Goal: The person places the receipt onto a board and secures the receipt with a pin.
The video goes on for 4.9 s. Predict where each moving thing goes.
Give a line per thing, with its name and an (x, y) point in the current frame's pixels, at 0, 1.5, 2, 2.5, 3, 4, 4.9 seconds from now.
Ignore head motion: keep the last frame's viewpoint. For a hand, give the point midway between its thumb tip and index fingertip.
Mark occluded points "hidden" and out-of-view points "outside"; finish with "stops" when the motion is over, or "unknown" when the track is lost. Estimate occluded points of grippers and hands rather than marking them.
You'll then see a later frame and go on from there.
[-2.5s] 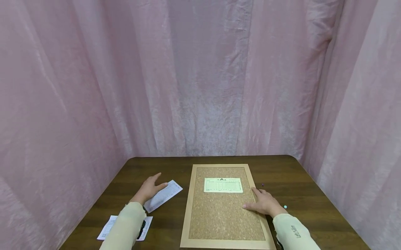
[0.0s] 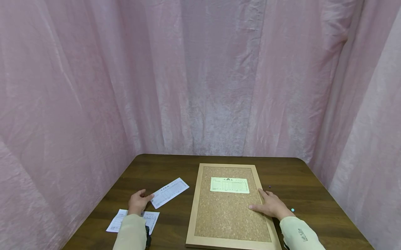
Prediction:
narrow white paper receipt: (169, 192) (168, 193) (168, 193) (168, 193) (168, 192) (171, 188) (171, 183)

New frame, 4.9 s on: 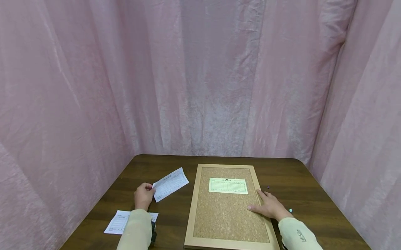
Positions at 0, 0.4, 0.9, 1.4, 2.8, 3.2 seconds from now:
narrow white paper receipt: (169, 184) (169, 181) (170, 181) (170, 174) (192, 169) (199, 170)
left hand: (152, 188) (152, 184) (153, 182) (154, 178) (174, 170) (180, 171)

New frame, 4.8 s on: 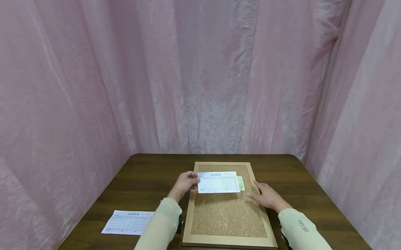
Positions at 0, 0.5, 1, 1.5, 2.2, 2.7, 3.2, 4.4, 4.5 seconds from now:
narrow white paper receipt: (218, 182) (222, 188) (225, 193) (226, 196) stops
left hand: (198, 178) (202, 183) (206, 188) (207, 190) (206, 192) (205, 190) (202, 184) (207, 195) (207, 196)
right hand: (249, 187) (247, 184) (243, 190) (240, 197) (240, 200) stops

